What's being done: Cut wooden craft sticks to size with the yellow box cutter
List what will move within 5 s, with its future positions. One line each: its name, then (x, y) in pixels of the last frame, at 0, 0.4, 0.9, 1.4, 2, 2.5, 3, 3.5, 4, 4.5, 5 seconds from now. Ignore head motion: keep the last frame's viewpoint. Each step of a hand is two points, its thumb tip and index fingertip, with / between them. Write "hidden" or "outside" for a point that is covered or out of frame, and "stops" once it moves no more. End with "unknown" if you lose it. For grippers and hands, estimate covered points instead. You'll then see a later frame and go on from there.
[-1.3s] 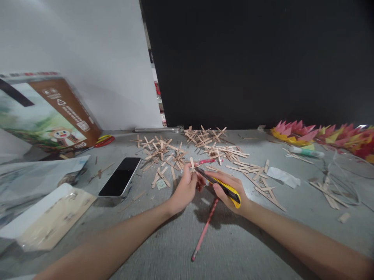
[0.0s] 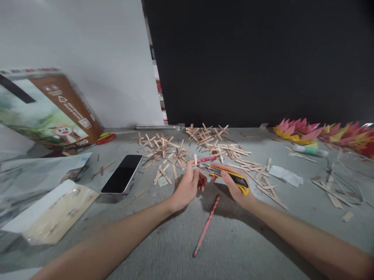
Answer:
yellow and black box cutter: (228, 176) (225, 181) (224, 186) (221, 190) (225, 186) (223, 190) (230, 206) (239, 171) (228, 162) (231, 163) (226, 165)
wooden craft stick: (196, 163) (193, 164) (194, 165) (196, 164) (197, 165) (195, 164) (192, 163) (211, 182) (210, 188) stops
left hand: (201, 167)/(202, 166) (201, 168)/(201, 167) (202, 170)/(201, 169) (202, 169)/(202, 168) (203, 170)/(203, 168) (204, 169)/(203, 166) (200, 166)/(196, 168) (208, 182)/(209, 181) (208, 183)/(207, 186) (205, 181)/(206, 182) (215, 192)/(211, 182)
right hand: (222, 172)/(212, 167) (217, 179)/(209, 170) (215, 184)/(208, 173) (213, 188)/(207, 174) (216, 184)/(209, 174) (214, 190)/(205, 175) (221, 200)/(212, 186) (226, 165)/(225, 156) (225, 161)/(226, 160) (223, 162)/(228, 163) (221, 162)/(225, 166)

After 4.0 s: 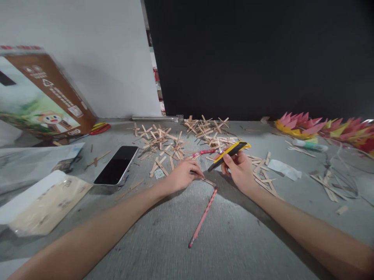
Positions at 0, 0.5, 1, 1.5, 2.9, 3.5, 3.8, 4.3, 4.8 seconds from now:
yellow and black box cutter: (228, 155) (230, 156) (225, 157) (224, 158) (226, 159) (230, 164) (231, 167) stops
wooden craft stick: (208, 181) (210, 179) (207, 180) (208, 180) (206, 179) (204, 174) stops
left hand: (206, 175)/(205, 179) (203, 174)/(204, 174) (213, 185)/(209, 175) (212, 185)/(210, 174) (211, 185)/(210, 174) (206, 180)/(209, 173) (207, 187)/(210, 167) (206, 188)/(209, 163) (207, 188)/(209, 163)
right hand: (224, 154)/(225, 153) (223, 155)/(228, 156) (220, 154)/(224, 159) (218, 154)/(223, 159) (217, 157)/(222, 160) (221, 160)/(219, 164) (222, 161)/(218, 167) (218, 162)/(214, 169) (218, 162)/(216, 170)

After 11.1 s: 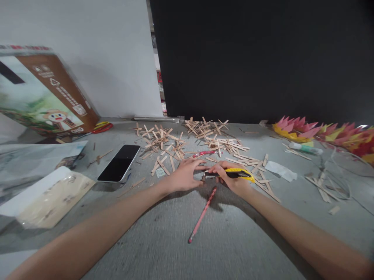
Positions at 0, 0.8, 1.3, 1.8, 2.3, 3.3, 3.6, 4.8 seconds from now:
yellow and black box cutter: (229, 173) (228, 170) (227, 170) (228, 173) (228, 174) (227, 175) (232, 174) (219, 177)
wooden craft stick: (204, 177) (202, 176) (202, 176) (202, 177) (201, 177) (201, 177) (204, 175) (193, 153)
left hand: (207, 186)/(209, 165) (208, 186)/(208, 164) (205, 184)/(209, 164) (203, 178)/(208, 164) (200, 174)/(208, 164) (197, 172)/(208, 170) (202, 173)/(207, 170) (199, 161)/(194, 157)
right hand: (216, 168)/(212, 174) (214, 165)/(211, 173) (214, 165)/(211, 173) (215, 166)/(210, 174) (215, 166)/(211, 175) (212, 170)/(208, 174) (219, 166)/(213, 171) (213, 178)/(208, 164)

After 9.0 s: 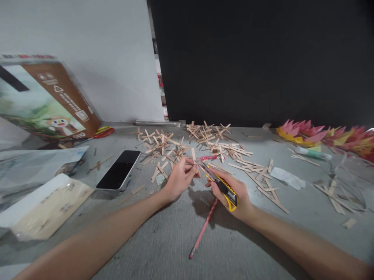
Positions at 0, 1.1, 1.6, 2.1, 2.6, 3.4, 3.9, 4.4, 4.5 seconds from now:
yellow and black box cutter: (220, 185) (232, 171) (225, 162) (218, 164) (210, 168) (214, 165) (226, 155) stops
left hand: (199, 165)/(192, 167) (198, 168)/(195, 169) (198, 164)/(196, 160) (198, 163)/(197, 166) (196, 167)/(197, 168) (199, 163)/(197, 169) (198, 163)/(195, 170) (194, 160)/(192, 164) (194, 159)/(194, 162)
right hand: (213, 186)/(210, 172) (226, 169)/(220, 162) (230, 167)/(222, 156) (218, 169)/(213, 156) (215, 174)/(206, 162) (217, 170)/(209, 158) (228, 162)/(222, 150) (228, 163)/(220, 156) (226, 163)/(220, 158)

